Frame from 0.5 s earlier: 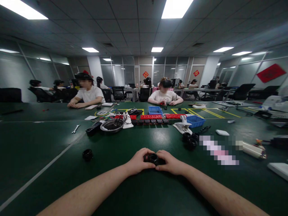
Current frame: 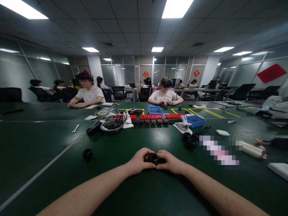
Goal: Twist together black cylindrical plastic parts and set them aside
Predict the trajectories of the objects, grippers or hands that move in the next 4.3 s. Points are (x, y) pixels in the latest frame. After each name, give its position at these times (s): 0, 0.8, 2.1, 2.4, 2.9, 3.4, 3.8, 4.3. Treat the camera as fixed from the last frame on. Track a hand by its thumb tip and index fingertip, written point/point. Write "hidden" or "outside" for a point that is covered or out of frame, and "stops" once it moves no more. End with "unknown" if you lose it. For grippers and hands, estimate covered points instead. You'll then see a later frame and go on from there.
black cylindrical plastic part: (152, 159) (152, 159) (148, 156) (148, 156) (160, 174) (210, 161) (199, 145) hidden
black plastic ring cap: (154, 158) (154, 158) (163, 156) stops
left hand: (155, 167)/(154, 155) (156, 167)/(155, 156) (153, 164)/(149, 154) (153, 165)/(146, 156) (158, 189)/(154, 171) (158, 181)/(157, 170) (158, 180)/(157, 170) (157, 177)/(152, 173)
right hand: (156, 169)/(153, 161) (156, 169)/(153, 161) (161, 159)/(160, 145) (155, 167)/(158, 166) (160, 181)/(162, 174) (204, 163)/(208, 161) (195, 147)/(201, 151) (169, 163)/(173, 153)

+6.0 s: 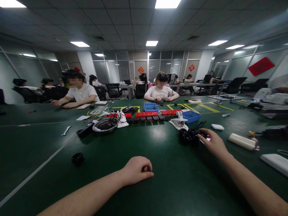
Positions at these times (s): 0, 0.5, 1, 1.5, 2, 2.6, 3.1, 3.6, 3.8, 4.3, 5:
black cylindrical plastic part: (78, 160) (78, 160) (78, 160) (78, 160) (92, 155) (150, 153) (152, 155) stops
left hand: (154, 175)/(151, 173) (154, 175)/(150, 173) (146, 158)/(145, 164) (81, 148)/(76, 139) (99, 158)/(96, 154) (156, 163)/(153, 154) (152, 160)/(154, 146) (154, 160)/(155, 151) (155, 160)/(155, 152) (155, 159)/(152, 151) (155, 161)/(155, 151)
right hand: (198, 135)/(200, 130) (197, 136)/(199, 131) (167, 159)/(171, 168) (168, 160)/(167, 160) (168, 160)/(167, 161) (168, 160)/(167, 161) (159, 165)/(153, 150) (155, 163)/(153, 159) (154, 162)/(155, 157) (151, 161)/(155, 154) (155, 162)/(155, 158)

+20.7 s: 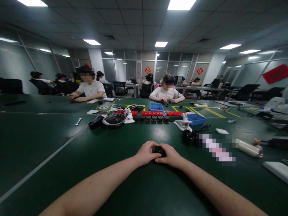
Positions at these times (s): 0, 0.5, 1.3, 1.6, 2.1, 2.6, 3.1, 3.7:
right hand: (156, 160)/(158, 151) (160, 159)/(158, 154) (155, 157)/(158, 149) (160, 157)/(159, 154) (158, 156)/(161, 153) (157, 158)/(161, 150) (160, 155)/(155, 147) (155, 153)/(159, 149)

